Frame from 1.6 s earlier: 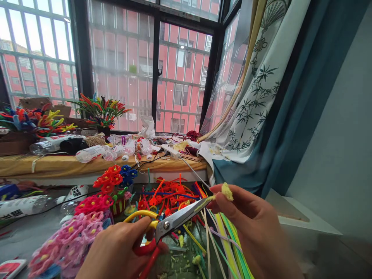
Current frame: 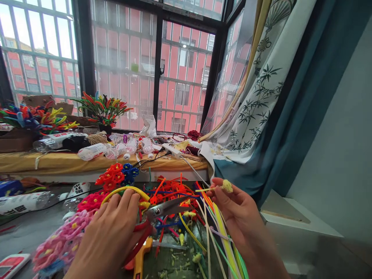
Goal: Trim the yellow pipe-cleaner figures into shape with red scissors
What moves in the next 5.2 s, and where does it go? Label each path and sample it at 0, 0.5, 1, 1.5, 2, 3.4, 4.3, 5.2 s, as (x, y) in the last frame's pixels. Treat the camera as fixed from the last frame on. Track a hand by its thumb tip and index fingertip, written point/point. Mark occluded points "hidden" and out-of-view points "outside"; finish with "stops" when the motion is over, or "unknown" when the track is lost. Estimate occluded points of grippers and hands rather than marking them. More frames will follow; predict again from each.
red and yellow scissors: (156, 212) (156, 209) (163, 218) (163, 217) (165, 222) (166, 224) (157, 214) (163, 218)
left hand: (144, 221)/(140, 206) (156, 222)/(145, 231) (143, 228)/(151, 215) (145, 227)/(153, 221) (153, 233)/(153, 238) (145, 237)/(155, 240) (140, 225)/(142, 218) (158, 224)/(152, 213)
right hand: (215, 186)/(214, 181) (217, 185)/(217, 174) (211, 191)/(211, 175) (216, 190)/(214, 176) (213, 190)/(214, 175) (214, 191)/(212, 178) (216, 190)/(216, 180) (215, 187)/(218, 185)

